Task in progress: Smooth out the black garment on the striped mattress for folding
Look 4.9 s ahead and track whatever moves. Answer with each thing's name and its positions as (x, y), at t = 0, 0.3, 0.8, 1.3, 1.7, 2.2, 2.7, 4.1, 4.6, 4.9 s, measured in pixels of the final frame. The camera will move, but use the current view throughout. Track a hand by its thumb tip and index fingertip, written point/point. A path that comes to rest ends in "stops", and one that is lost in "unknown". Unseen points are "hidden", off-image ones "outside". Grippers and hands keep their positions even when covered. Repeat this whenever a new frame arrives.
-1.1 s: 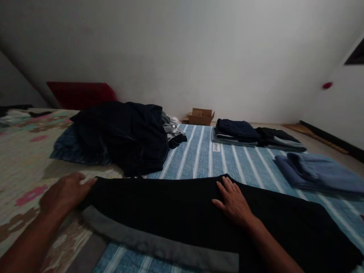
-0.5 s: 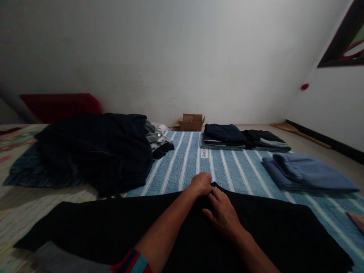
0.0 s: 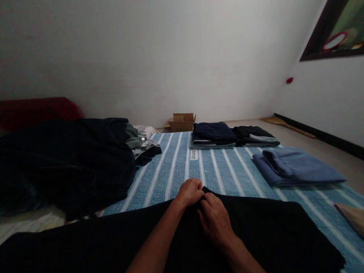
black trousers with grey side stripe: (187, 241) (188, 239) (188, 233) (189, 225) (189, 225) (189, 227) (189, 228) (189, 231) stops
left hand: (200, 193)/(201, 195) (201, 193)/(201, 194) (203, 192)/(201, 198) (202, 192)/(202, 197) (203, 190)/(203, 179) (202, 190)/(204, 178) (202, 190)/(205, 177) (199, 190)/(202, 183) (201, 192)/(201, 194) (201, 192)/(200, 192)

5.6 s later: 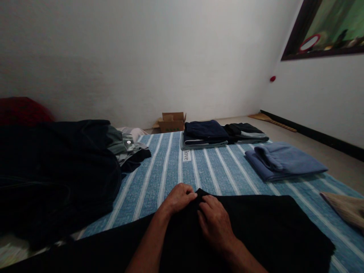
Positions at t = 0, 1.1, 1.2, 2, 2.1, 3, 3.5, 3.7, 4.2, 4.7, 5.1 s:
black trousers with grey side stripe: (184, 241) (184, 241) (185, 240) (184, 239) (184, 239) (185, 236) (188, 232) (190, 231) (201, 240) (203, 246) (201, 251)
left hand: (195, 196)/(189, 201) (196, 197)/(193, 197) (197, 194)/(193, 199) (194, 191)/(194, 197) (194, 191)/(194, 196) (192, 191)/(195, 189) (192, 190)/(195, 192) (193, 188)/(196, 189) (202, 197)/(205, 194) (216, 212)/(209, 192) (219, 213)/(210, 193)
right hand: (203, 211)/(198, 209) (203, 211)/(198, 210) (203, 211)/(198, 211) (203, 211)/(198, 210) (203, 211)/(198, 210) (202, 211)/(198, 211) (202, 209)/(199, 210) (201, 208)/(200, 209) (210, 204)/(211, 204) (258, 216)/(268, 196) (261, 220)/(269, 199)

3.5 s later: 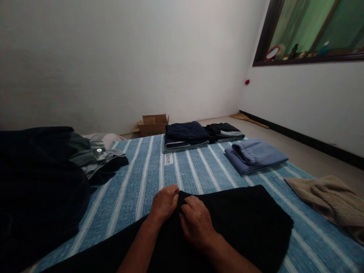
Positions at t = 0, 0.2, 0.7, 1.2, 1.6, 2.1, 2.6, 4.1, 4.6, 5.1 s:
black trousers with grey side stripe: (169, 241) (172, 240) (183, 247) (187, 252) (184, 258) (173, 266) outside outside outside outside
left hand: (175, 196)/(178, 197) (174, 193)/(178, 194) (183, 202)/(187, 198) (199, 214)/(192, 195) (202, 215)/(193, 196) (203, 218)/(194, 197) (207, 232)/(195, 205) unknown
right hand: (184, 214)/(181, 215) (183, 213)/(181, 214) (190, 207)/(191, 207) (237, 211)/(244, 190) (240, 214)/(246, 192) (230, 223)/(233, 198) (226, 235)/(227, 204) outside outside (147, 270)/(158, 225)

